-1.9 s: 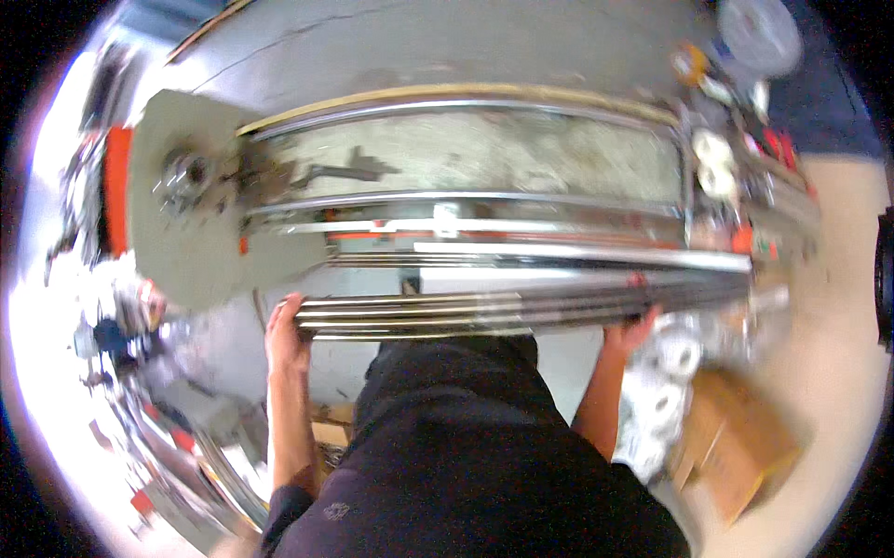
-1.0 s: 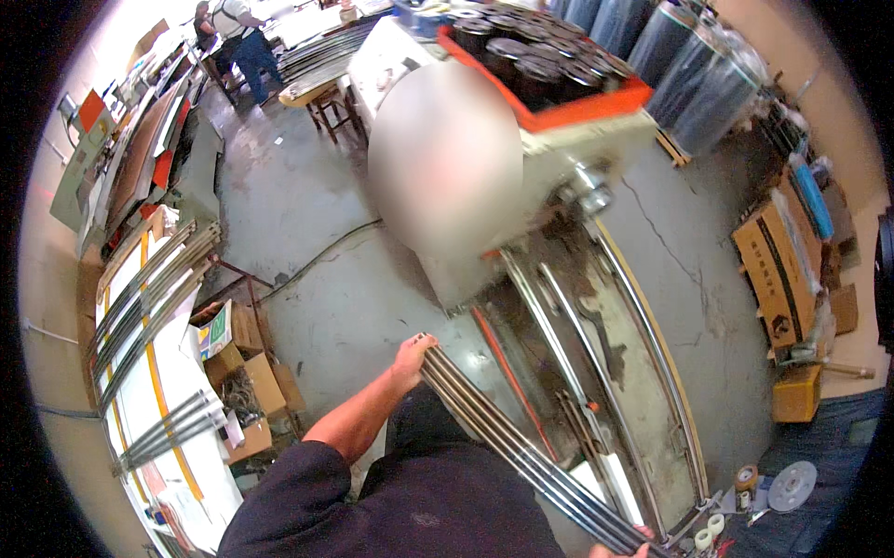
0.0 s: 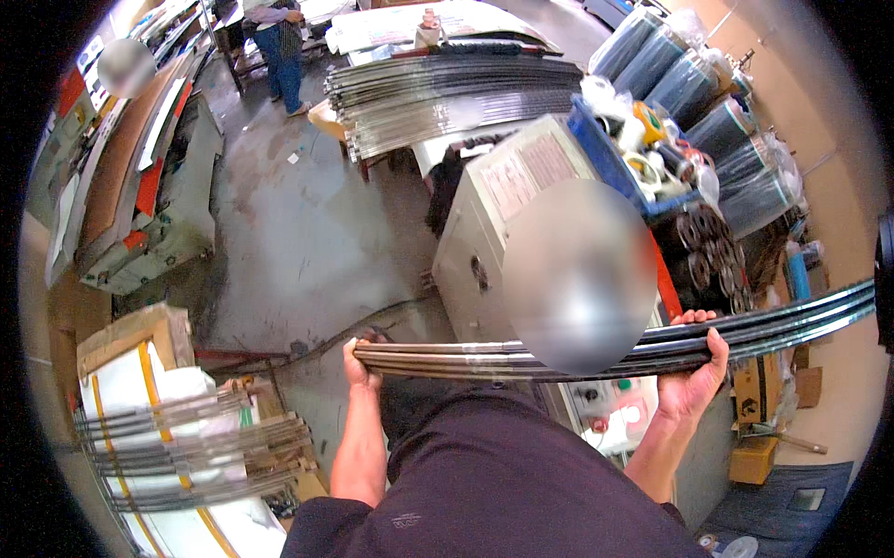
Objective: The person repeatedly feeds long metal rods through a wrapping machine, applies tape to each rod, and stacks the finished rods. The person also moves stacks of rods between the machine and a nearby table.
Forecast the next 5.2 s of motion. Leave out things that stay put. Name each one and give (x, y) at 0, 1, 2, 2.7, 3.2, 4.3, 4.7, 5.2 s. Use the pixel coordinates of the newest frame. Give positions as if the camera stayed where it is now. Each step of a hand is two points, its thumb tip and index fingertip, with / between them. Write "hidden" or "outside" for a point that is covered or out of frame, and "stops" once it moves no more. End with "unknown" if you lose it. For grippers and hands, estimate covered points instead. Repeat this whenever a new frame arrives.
bundle of long metal rods: (538, 361) (430, 193) (470, 193) (476, 200) (477, 183) hidden hidden hidden
left hand: (351, 336)/(361, 341) (245, 251)/(256, 261) (343, 179)/(345, 196) (354, 185)/(355, 200) (340, 187)/(343, 205) (460, 462)/(467, 457) (492, 515)/(494, 513) outside
right hand: (712, 332)/(711, 314) (470, 131)/(465, 133) (544, 143)/(538, 147) (547, 145)/(569, 165) (524, 109)/(544, 119) (360, 513)/(360, 534) outside outside

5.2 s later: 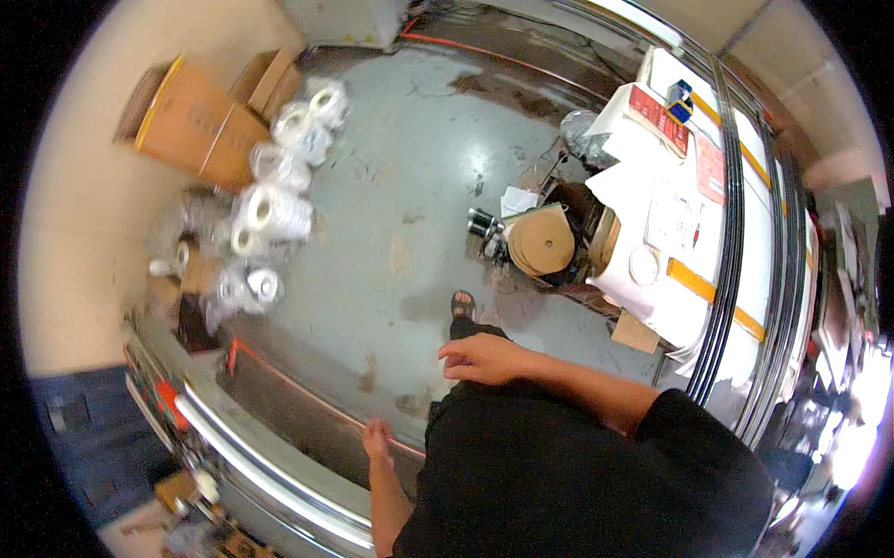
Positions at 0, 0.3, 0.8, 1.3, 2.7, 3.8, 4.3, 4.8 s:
bundle of long metal rods: (731, 237) (731, 237) (731, 237) (731, 237) (713, 176) (606, 90) (392, 105) (334, 210)
left hand: (376, 419)/(381, 418) (358, 361)/(363, 365) (325, 99)/(325, 101) (557, 6)/(556, 13) (717, 71)/(702, 66) (697, 45)/(697, 50) (677, 88)/(687, 96) (671, 279)/(662, 283)
right hand: (450, 374)/(438, 357) (419, 189)/(417, 183) (476, 77)/(476, 83) (628, 58)/(628, 58) (714, 215)/(712, 216) (631, 40)/(650, 70) (348, 75)/(352, 98) (248, 193)/(253, 215)

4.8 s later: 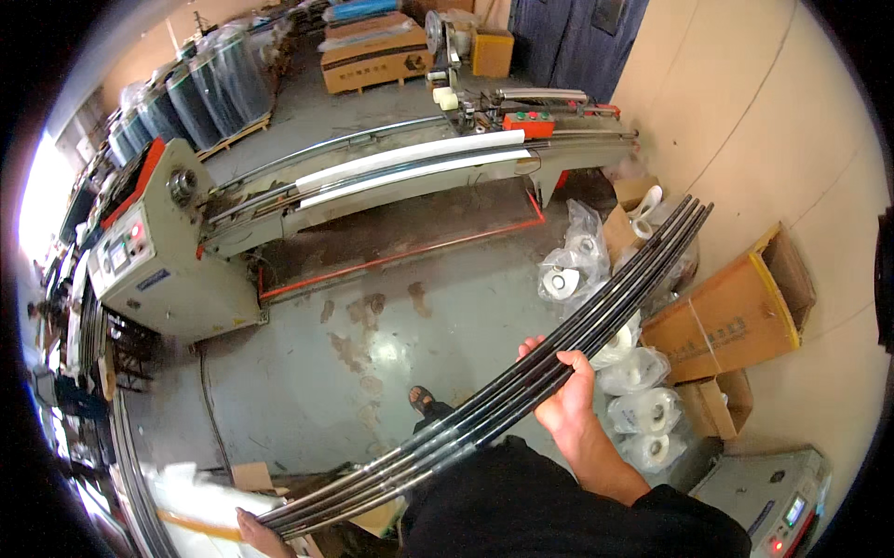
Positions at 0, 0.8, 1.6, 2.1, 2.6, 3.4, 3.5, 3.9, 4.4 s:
bundle of long metal rods: (503, 402) (406, 264) (388, 247) (405, 274) (412, 287) (421, 290) stops
single long metal rod: hidden hidden hidden hidden hidden (351, 210) (351, 211) (371, 207) (443, 132)
left hand: (236, 508)/(243, 504) (192, 291)/(187, 294) (226, 208)/(228, 222) (238, 215)/(239, 227) (257, 234)/(251, 249) (245, 232)/(237, 244) (243, 233)/(237, 245) (241, 224)/(240, 238) (314, 140)/(314, 147)
right hand: (563, 353)/(544, 341) (441, 187)/(433, 186) (428, 174)/(422, 172) (438, 177)/(433, 178) (392, 177)/(408, 172) (367, 216)/(370, 211) (368, 216)/(370, 210) (373, 205)/(377, 197) (447, 119)/(447, 117)

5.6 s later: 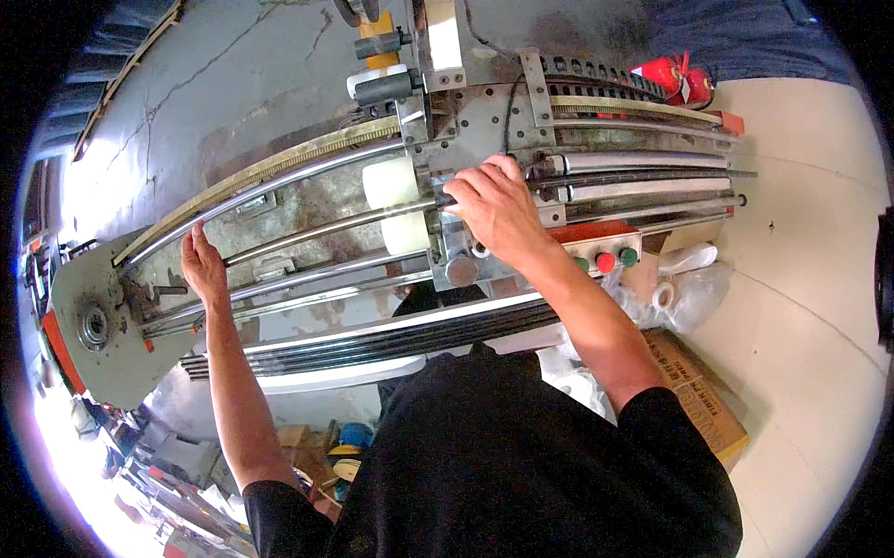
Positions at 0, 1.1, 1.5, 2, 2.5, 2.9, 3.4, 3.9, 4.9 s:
single long metal rod: (440, 202) (437, 205) (437, 227) (438, 233) (431, 219) (428, 210) (431, 211) (434, 211) (447, 199)
strip of clear tape: hidden (398, 138) (374, 183) (383, 190) (405, 205) (404, 188) (400, 181) (398, 178) hidden
left hand: (197, 226)/(201, 223) (399, 148)/(400, 154) (372, 224)/(371, 221) (373, 220)/(359, 202) (408, 241)/(383, 217) (402, 230)/(395, 211) (400, 229)/(389, 170) (392, 229)/(381, 176) (409, 250)/(401, 180)
right hand: (455, 208)/(455, 188) (454, 214)/(447, 191) (455, 236)/(451, 210) (455, 242)/(452, 216) (454, 225)/(451, 204) (453, 215)/(450, 195) (450, 218)/(448, 200) (454, 219)/(459, 194) (477, 194)/(473, 181)

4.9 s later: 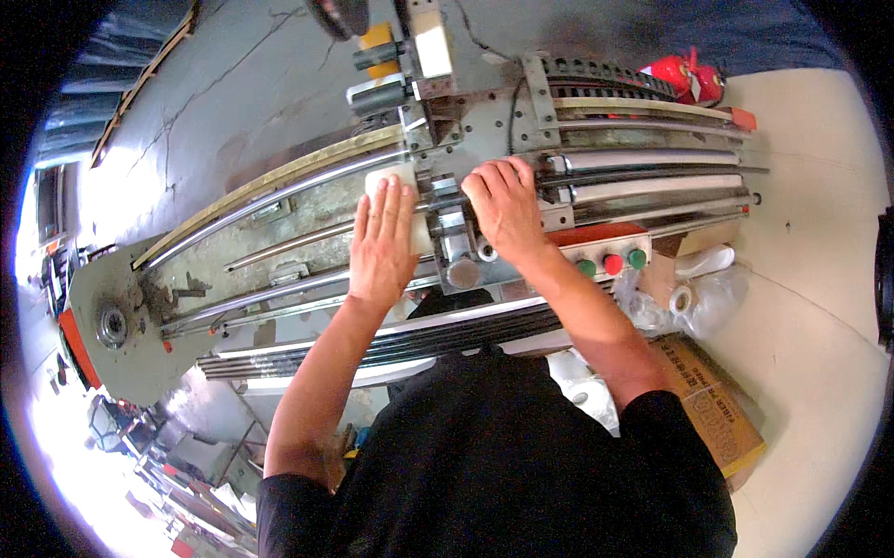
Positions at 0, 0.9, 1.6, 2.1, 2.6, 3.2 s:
single long metal rod: (447, 204) (433, 201) (389, 207) (269, 253) (178, 288) (180, 283)
left hand: (414, 255)/(402, 187) (419, 247)/(410, 188) (399, 226)/(386, 188) (274, 266)/(258, 235) (180, 308)/(165, 283) (168, 317)/(148, 291)
right hand: (476, 198)/(471, 185) (507, 319)/(494, 300) (249, 528)/(260, 532) (236, 411)/(249, 407) (209, 383)/(205, 368) (271, 267)/(301, 226)

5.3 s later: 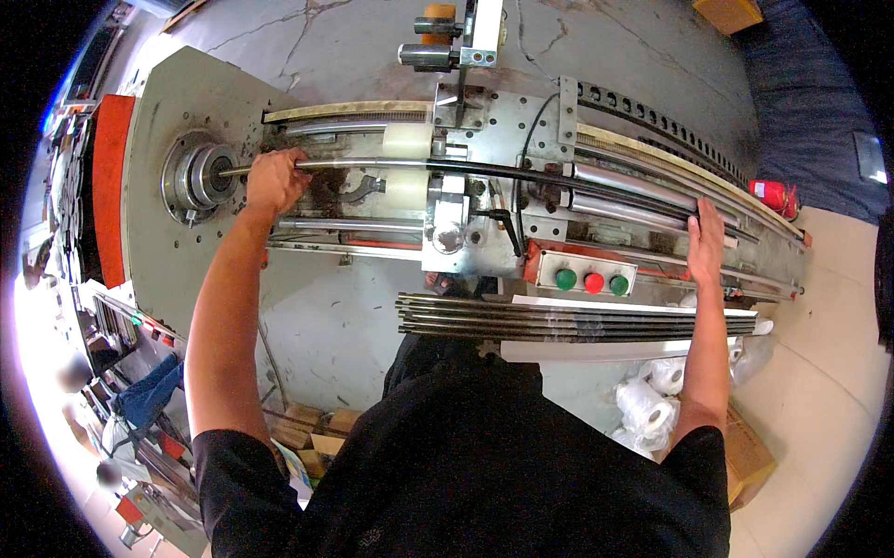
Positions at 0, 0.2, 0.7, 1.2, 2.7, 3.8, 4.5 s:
single long metal rod: (454, 166) (446, 165) (441, 164) (439, 161) (412, 159) (396, 159) (416, 162)
left hand: (305, 178)/(301, 164) (310, 179)/(307, 162) (347, 178)/(343, 161) (308, 174)/(303, 158) (270, 183)/(265, 165) (272, 181)/(265, 169) (378, 188)/(373, 161)
right hand: (693, 219)/(702, 199) (681, 217)/(690, 197) (647, 214)/(656, 190) (604, 206)/(616, 178) (543, 193)/(568, 164) (454, 187)/(483, 155) (459, 190)/(489, 160)

